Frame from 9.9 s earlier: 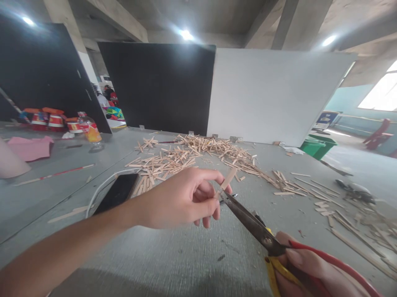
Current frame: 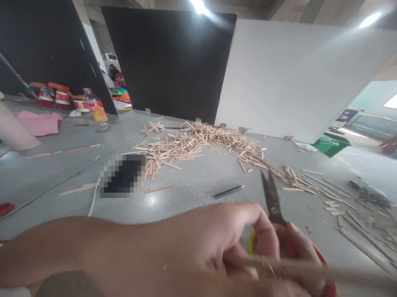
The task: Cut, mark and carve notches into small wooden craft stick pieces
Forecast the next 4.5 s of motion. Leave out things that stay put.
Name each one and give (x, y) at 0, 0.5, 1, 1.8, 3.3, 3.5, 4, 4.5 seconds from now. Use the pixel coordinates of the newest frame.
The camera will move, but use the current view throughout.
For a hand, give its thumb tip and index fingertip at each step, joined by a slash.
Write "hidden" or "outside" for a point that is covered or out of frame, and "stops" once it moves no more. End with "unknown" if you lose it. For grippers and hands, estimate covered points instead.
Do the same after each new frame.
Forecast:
red and yellow handled scissors: hidden hidden (297, 232) (284, 214) (253, 227) (249, 230) (246, 240) (266, 225)
notched wooden craft stick: hidden (241, 199) (235, 196) (242, 193) (218, 156) (223, 163) (228, 168) (228, 160)
yellow utility knife: hidden hidden hidden hidden (279, 213) (272, 212) (295, 235) (285, 230)

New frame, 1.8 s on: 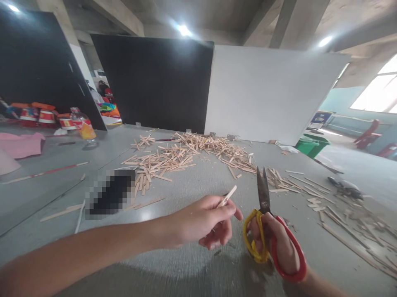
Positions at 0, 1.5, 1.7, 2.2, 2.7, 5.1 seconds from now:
red and yellow handled scissors: (267, 216) (241, 232) (238, 235) (235, 246) (253, 229) hidden
notched wooden craft stick: (226, 200) (206, 166) (211, 172) (215, 177) (212, 170) (220, 185)
yellow utility knife: hidden (263, 216) (257, 215) (275, 235) (267, 231) (269, 232)
left hand: (236, 206)/(239, 221) (194, 183)/(203, 170) (200, 184)/(206, 179) (205, 190)/(213, 179) (217, 174)/(220, 183) (226, 202)/(227, 182)
right hand: (262, 210)/(255, 238) (237, 234)/(253, 250) (241, 239)/(247, 249) (240, 248)/(248, 260) (239, 229)/(258, 246) unknown

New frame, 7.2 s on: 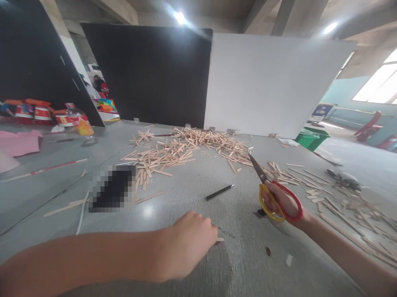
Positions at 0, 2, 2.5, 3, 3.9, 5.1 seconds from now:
red and yellow handled scissors: (267, 183) (277, 179) stops
notched wooden craft stick: (218, 240) (206, 234) stops
marked wooden craft stick: hidden (189, 161) (188, 167) (217, 167) (234, 184) (223, 174)
yellow utility knife: (265, 211) (274, 210) stops
left hand: (186, 254)/(201, 250) (190, 172)/(190, 165) (191, 174)/(191, 168) (217, 174)/(219, 178) (217, 184)/(238, 181) (221, 180)/(214, 205)
right hand: (262, 179)/(269, 202) (272, 172)/(278, 194) stops

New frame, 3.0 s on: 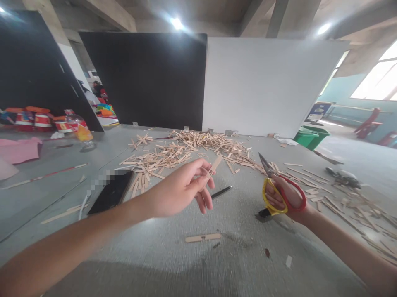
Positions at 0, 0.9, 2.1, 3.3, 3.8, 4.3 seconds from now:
red and yellow handled scissors: (274, 177) (273, 177) (272, 178) hidden (263, 229) (252, 216)
marked wooden craft stick: (212, 169) (226, 186) (216, 177) (214, 178) (215, 180) (208, 174)
left hand: (212, 176)/(214, 180) (209, 186)/(231, 183) (214, 182)/(208, 208) (203, 183)/(208, 190) (202, 183)/(207, 192) (201, 178)/(204, 179)

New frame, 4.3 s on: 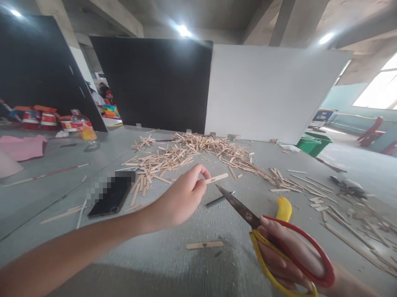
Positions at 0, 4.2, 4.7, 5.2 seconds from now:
marked wooden craft stick: (213, 179) (219, 187) (214, 189) (215, 193)
left hand: (206, 182)/(209, 184) (231, 199)/(229, 195) (221, 202)/(221, 197) (223, 206)/(221, 194)

